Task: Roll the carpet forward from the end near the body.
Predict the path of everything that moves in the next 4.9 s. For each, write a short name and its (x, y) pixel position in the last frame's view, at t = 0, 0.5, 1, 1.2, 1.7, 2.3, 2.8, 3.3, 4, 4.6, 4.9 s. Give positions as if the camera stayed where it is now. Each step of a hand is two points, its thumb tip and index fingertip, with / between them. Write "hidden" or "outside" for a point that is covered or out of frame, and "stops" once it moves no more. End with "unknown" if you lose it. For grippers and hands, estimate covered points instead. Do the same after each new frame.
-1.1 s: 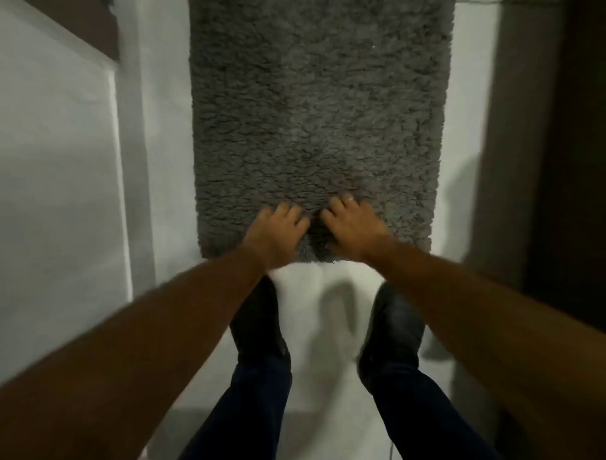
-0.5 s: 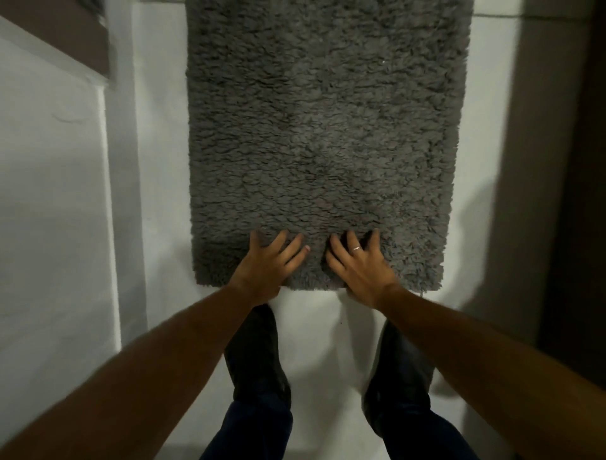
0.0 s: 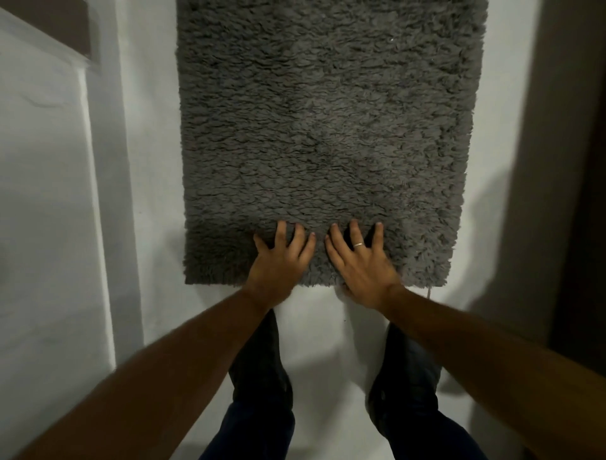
gray shaggy carpet with cream backing: (327, 142) (330, 82) (332, 82) (332, 81) (331, 90) (333, 87) (335, 81) (338, 49) outside outside outside
left hand: (291, 271)/(302, 236) (287, 213)/(302, 178) (285, 204)/(291, 139) (282, 205)/(304, 137) (278, 215)/(301, 166) (283, 226)/(293, 203) (295, 223)/(301, 160) (285, 142)/(290, 116) (298, 97)/(306, 12) (315, 31)/outside outside
right hand: (339, 287)/(332, 235) (360, 159)/(367, 134) (357, 207)/(322, 176) (362, 210)/(339, 162) (363, 216)/(358, 169) (371, 229)/(369, 204) (372, 220)/(368, 175) (374, 156)/(376, 119) (356, 96)/(385, 22) (353, 49)/outside outside

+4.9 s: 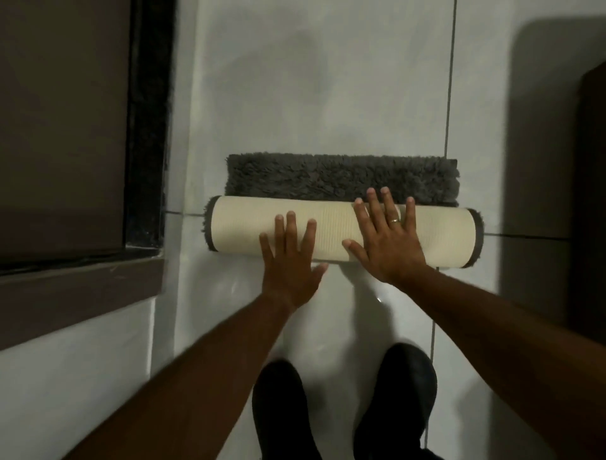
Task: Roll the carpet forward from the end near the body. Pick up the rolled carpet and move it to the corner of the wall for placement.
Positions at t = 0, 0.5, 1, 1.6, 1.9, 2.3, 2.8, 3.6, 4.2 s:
gray shaggy carpet with cream backing: (342, 212) (346, 182) (347, 191) (342, 205) (330, 190) outside hidden outside outside
left hand: (322, 263)/(307, 220) (326, 169)/(317, 145) (340, 195)/(326, 166) (290, 184)/(233, 183) (241, 140)/(232, 165) outside unknown
right hand: (346, 238)/(361, 200) (346, 185)/(362, 157) (341, 193)/(351, 147) (334, 221)/(332, 187) (341, 210)/(348, 175) outside unknown

